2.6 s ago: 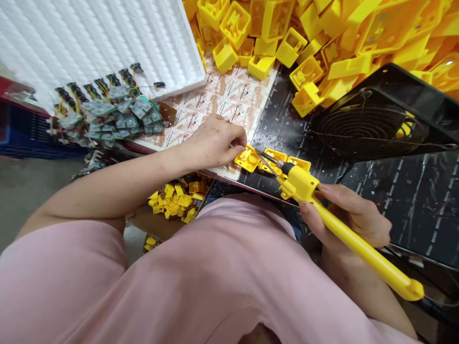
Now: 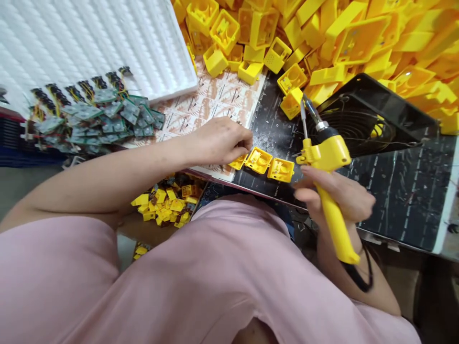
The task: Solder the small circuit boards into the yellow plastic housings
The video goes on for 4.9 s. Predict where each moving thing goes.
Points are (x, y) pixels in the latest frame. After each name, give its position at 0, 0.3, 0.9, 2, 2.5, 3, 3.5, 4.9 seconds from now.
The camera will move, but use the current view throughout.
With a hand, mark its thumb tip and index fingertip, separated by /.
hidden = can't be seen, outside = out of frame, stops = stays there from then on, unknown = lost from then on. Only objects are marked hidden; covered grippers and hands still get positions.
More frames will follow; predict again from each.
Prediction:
yellow soldering gun: (326, 172) (370, 197) (317, 204) (344, 195) (333, 193) (330, 192) (318, 196) (332, 194)
left hand: (241, 148)/(244, 152) (246, 151)/(243, 156) (249, 154)/(240, 158) (250, 156)/(239, 158) (246, 141)/(243, 138) (246, 150)/(244, 155) stops
right hand: (290, 190)/(304, 166) (423, 218)/(387, 171) (299, 203)/(314, 207) (319, 192)/(337, 188) (313, 187)/(350, 170) (311, 186)/(337, 167) (299, 192)/(311, 195) (307, 196)/(331, 183)

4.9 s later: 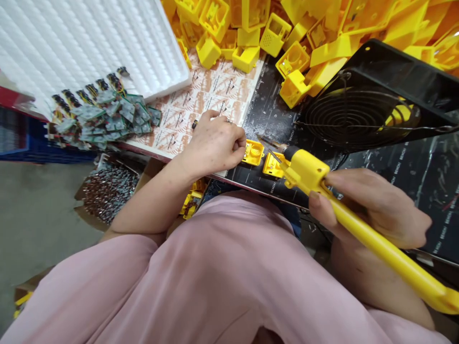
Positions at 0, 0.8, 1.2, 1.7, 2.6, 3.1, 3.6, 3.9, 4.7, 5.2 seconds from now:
yellow soldering gun: (324, 193) (313, 154) (294, 155) (298, 153) (274, 140) (274, 143) (276, 143) (276, 142) (250, 130) (272, 134)
yellow plastic housing: (274, 165) (276, 165) (267, 165) (269, 160) (259, 165) (263, 169) hidden hidden hidden (267, 164)
yellow plastic housing: hidden hidden (204, 50) (239, 99) (243, 154) (250, 160) (254, 160) (258, 160) (248, 157) (257, 156)
yellow plastic housing: hidden hidden hidden (213, 37) (222, 133) (214, 133) (220, 151) (239, 152) (234, 151) (239, 150)
small green circuit board with wires: hidden hidden hidden hidden hidden hidden hidden hidden (88, 35) (202, 164)
left hand: (239, 147)/(239, 151) (232, 171)/(243, 151) (200, 88)/(203, 68) (234, 113)/(249, 92) (223, 145)/(228, 123) (224, 136)/(213, 116) (222, 160)/(225, 133) (227, 156)/(250, 131) outside (214, 148)/(222, 144)
right hand: (298, 195)/(321, 181) (277, 183)/(282, 169) (267, 174)/(268, 164) (269, 170)/(272, 157) (247, 173)/(251, 149) (247, 171)/(248, 151) (253, 169)/(252, 151) (257, 170)/(255, 149) (231, 163)/(228, 140) (243, 156)/(244, 144)

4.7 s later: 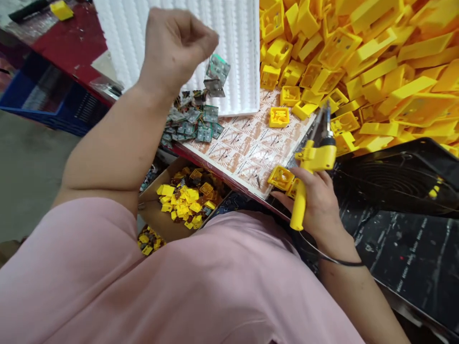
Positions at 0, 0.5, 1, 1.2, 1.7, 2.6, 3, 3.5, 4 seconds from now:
yellow soldering gun: (311, 167) (335, 178) (380, 224) (403, 228) (384, 231) (352, 237) (336, 229) (350, 235) (357, 231)
yellow plastic housing: (294, 187) (305, 189) stops
small green circuit board with wires: (217, 70) (249, 182) (251, 181) (254, 180) (261, 183) hidden hidden hidden (260, 176)
left hand: (227, 38)/(213, 44) (264, 171)/(268, 168) (257, 167)/(251, 160) (263, 165)/(262, 167) (277, 165)/(275, 168) (281, 167)/(276, 171) (281, 166)/(275, 170) (281, 168)/(276, 171) (265, 146)/(251, 154)
right hand: (277, 188)/(288, 169) (295, 186)/(307, 179) (350, 227)/(434, 211) (454, 241)/(426, 210) unknown

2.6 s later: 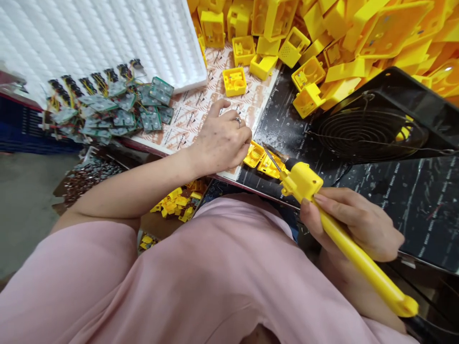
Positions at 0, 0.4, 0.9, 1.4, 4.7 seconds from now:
yellow soldering gun: (316, 203) (302, 198) (314, 201) (322, 195) (315, 155)
left hand: (246, 143)/(243, 148) (246, 142)/(242, 148) (246, 144)/(244, 148) (218, 122)/(211, 135) outside/(204, 12)
right hand: (296, 197)/(305, 202) (287, 194)/(298, 197) (298, 195)/(308, 203) (305, 190)/(346, 173) (276, 180)/(283, 165)

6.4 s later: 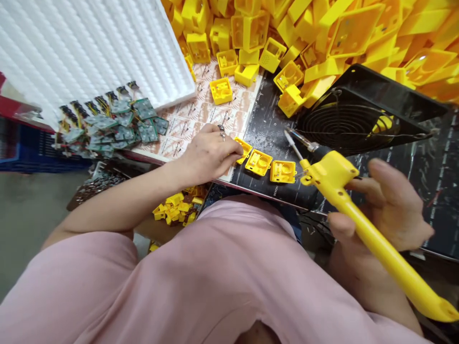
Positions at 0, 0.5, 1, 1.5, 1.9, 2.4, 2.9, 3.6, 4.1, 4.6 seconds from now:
yellow soldering gun: (327, 186) (345, 207) (313, 214) (324, 223) (329, 212) (323, 205) (309, 208) (342, 189) (308, 162) (293, 162)
yellow plastic housing: (283, 172) (283, 172) (283, 172) (283, 172) (283, 172) (283, 172) (283, 172) (283, 172) (283, 172) (269, 172)
left hand: (239, 153)/(237, 156) (247, 156)/(241, 162) (247, 159)/(241, 162) (247, 160)/(241, 163) (248, 158)/(241, 163) (248, 152)/(246, 156) (249, 152)/(244, 155) (249, 151)/(244, 153) (247, 173)/(259, 145) unknown

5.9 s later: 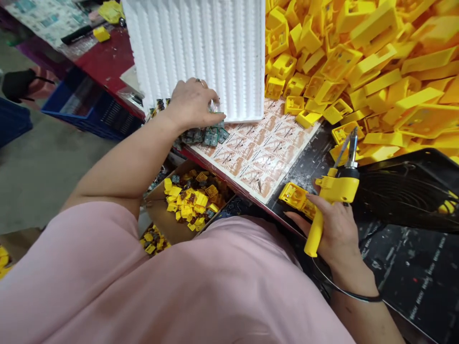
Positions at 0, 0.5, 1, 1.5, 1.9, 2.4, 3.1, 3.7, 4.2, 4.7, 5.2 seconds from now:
yellow soldering gun: (330, 198) (323, 191) (323, 181) (355, 215) (395, 257) (346, 241) (369, 251) (346, 252) (337, 255) (382, 246) (349, 203)
yellow plastic housing: (310, 207) (306, 206) (301, 197) (309, 203) stops
yellow plastic housing: (293, 196) (293, 195) (289, 187) stops
small green circuit board with wires: (214, 108) (216, 113) hidden hidden hidden hidden hidden hidden hidden hidden (266, 179)
small green circuit board with wires: hidden hidden hidden (220, 119) (220, 119) (220, 119) (220, 119) (220, 119) (220, 119) (220, 119) (218, 92)
left hand: (223, 106)/(215, 101) (228, 99)/(216, 106) (268, 113)/(266, 115) (275, 180)/(274, 183) (281, 173)/(277, 176) (284, 173)/(274, 176) (285, 174)/(275, 180) (279, 180)/(274, 182) (281, 180)/(273, 183) (283, 183)/(280, 182) (225, 94)/(212, 90)
right hand: (293, 209)/(307, 193) (289, 205)/(300, 187) (285, 197)/(296, 182) unknown

